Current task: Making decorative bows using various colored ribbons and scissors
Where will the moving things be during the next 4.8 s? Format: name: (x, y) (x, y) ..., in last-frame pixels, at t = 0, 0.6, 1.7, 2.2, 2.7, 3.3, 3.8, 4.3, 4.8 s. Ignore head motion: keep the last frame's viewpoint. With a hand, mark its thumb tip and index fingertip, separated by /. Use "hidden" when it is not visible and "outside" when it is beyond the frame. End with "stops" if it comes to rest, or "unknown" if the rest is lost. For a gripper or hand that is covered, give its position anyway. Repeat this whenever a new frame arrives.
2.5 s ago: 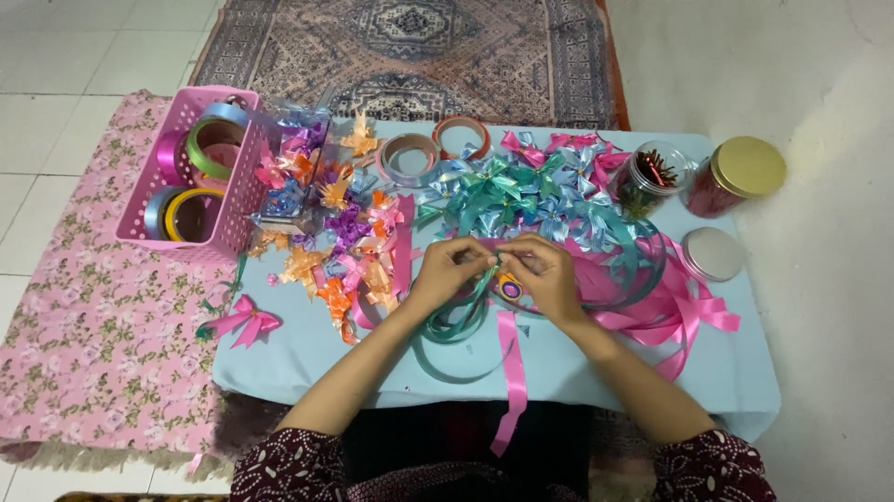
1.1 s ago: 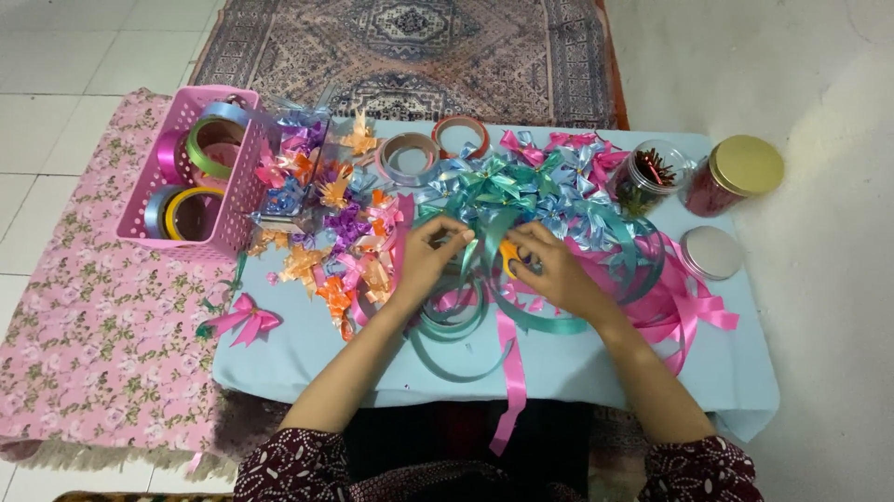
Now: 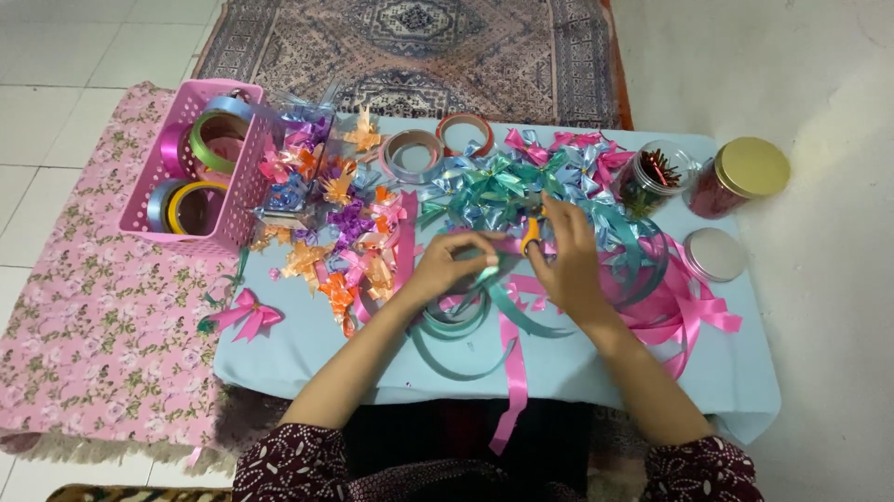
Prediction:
orange-handled scissors: (529, 233) (505, 272) (499, 271) (499, 269) (499, 268) (499, 267) (499, 264) (502, 252) (498, 269)
teal green ribbon strip: (487, 276) (472, 258) (473, 254) (471, 254) (473, 256) (474, 257) (474, 258) (468, 253) (474, 272)
left hand: (498, 264)/(496, 258) (480, 241)/(475, 236) (479, 240)/(475, 236) (480, 237)/(475, 233) (480, 242)/(477, 237) (481, 244)/(479, 239) (482, 244)/(479, 238) (480, 236)/(472, 228) (490, 252)/(485, 237)
right hand: (531, 242)/(542, 194) (502, 295)/(494, 256) (498, 293)/(488, 255) (501, 291)/(489, 257) (500, 291)/(488, 255) (501, 292)/(487, 255) (499, 288)/(492, 248) (508, 268)/(497, 238) (507, 276)/(497, 265)

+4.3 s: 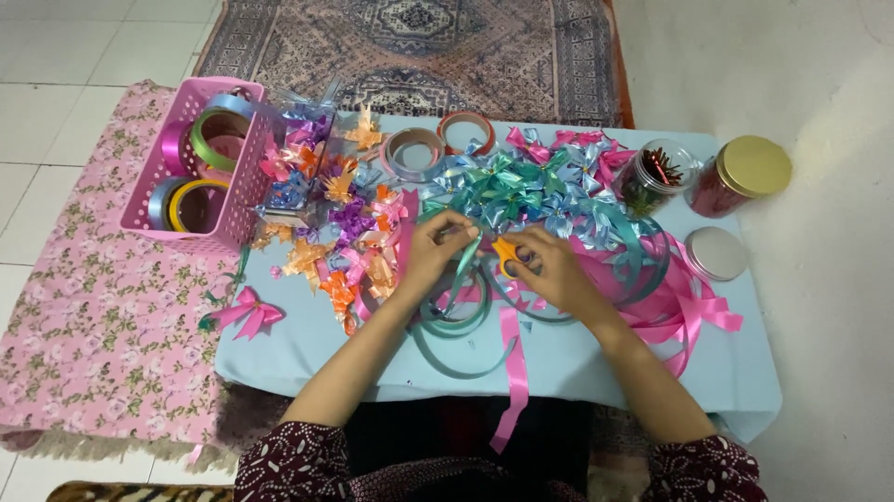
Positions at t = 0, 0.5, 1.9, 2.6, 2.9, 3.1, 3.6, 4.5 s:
orange-handled scissors: (504, 251) (500, 268) hidden (506, 272) stops
teal green ribbon strip: (471, 251) (477, 271) (481, 271) (515, 251) (518, 252) (522, 237) (498, 196) (504, 230)
left hand: (482, 235)/(475, 226) (493, 251)/(487, 236) (494, 252)/(489, 246) (500, 260)/(504, 252) (499, 267)/(502, 254) (494, 260)/(494, 249) (472, 224)/(465, 219) (501, 266)/(494, 252)
right hand: (510, 267)/(500, 236) (509, 275)/(499, 264) (487, 278)/(488, 265) (509, 257)/(518, 254) (513, 254)/(513, 259) (521, 257)/(526, 254) (529, 246)/(533, 235) (500, 262)/(510, 241)

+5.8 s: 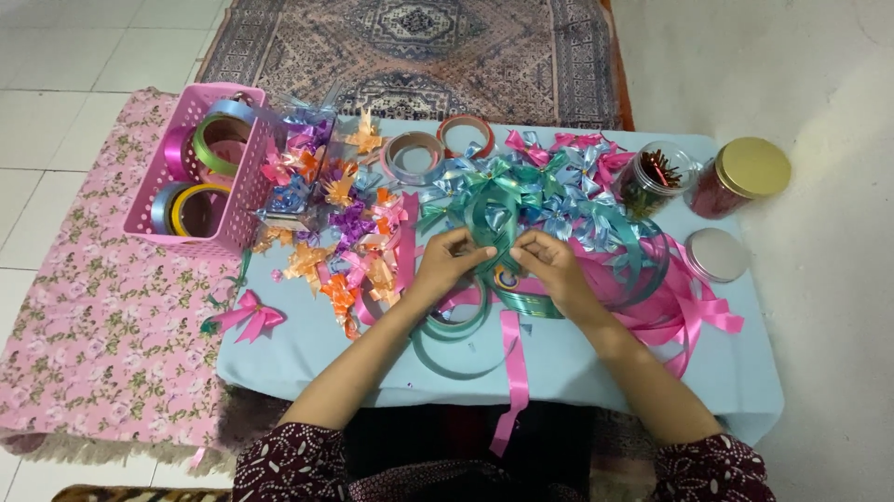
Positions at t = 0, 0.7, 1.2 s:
left hand: (495, 253)/(480, 257) (500, 259)/(496, 238) (493, 261)/(489, 255)

